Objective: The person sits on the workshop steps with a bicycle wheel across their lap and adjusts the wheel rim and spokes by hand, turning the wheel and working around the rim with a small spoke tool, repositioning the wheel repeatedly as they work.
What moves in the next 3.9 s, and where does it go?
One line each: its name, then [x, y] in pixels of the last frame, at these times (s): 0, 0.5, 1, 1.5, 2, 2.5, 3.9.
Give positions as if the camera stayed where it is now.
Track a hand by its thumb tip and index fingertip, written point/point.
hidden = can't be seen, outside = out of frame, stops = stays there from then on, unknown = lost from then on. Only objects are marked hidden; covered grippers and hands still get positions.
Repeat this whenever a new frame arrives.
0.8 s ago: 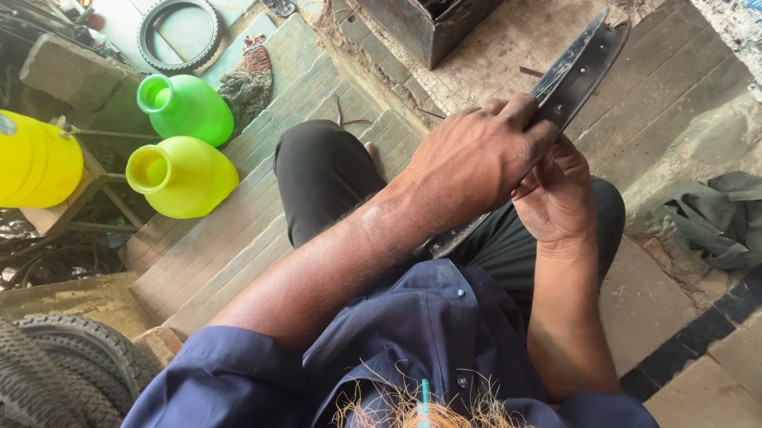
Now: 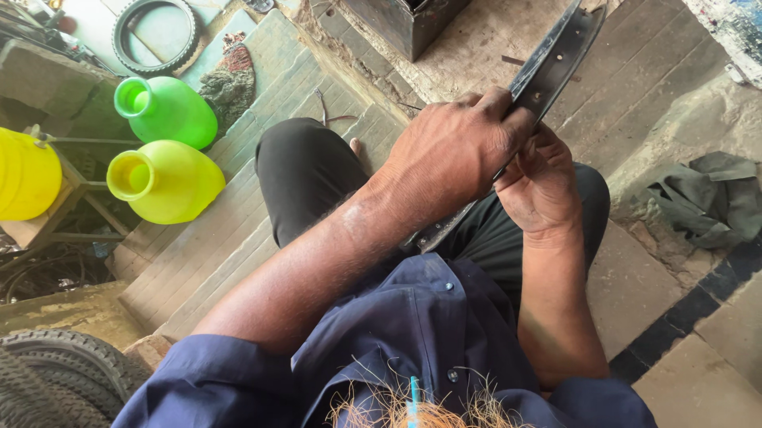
black metal bicycle wheel rim: [542, 86] [540, 67] [528, 86] [530, 84] [536, 84] [544, 73] [550, 84]
left hand: [513, 150]/[522, 119] [519, 136]/[547, 85] [498, 148]/[518, 114] [504, 137]/[528, 104] [510, 147]/[518, 117] [505, 135]/[534, 95] [516, 157]/[544, 100]
right hand: [535, 150]/[512, 123] [607, 115]/[568, 108] [553, 135]/[547, 134] [575, 100]/[572, 104] [527, 135]/[517, 122] [518, 136]/[509, 121] [535, 122]/[521, 105]

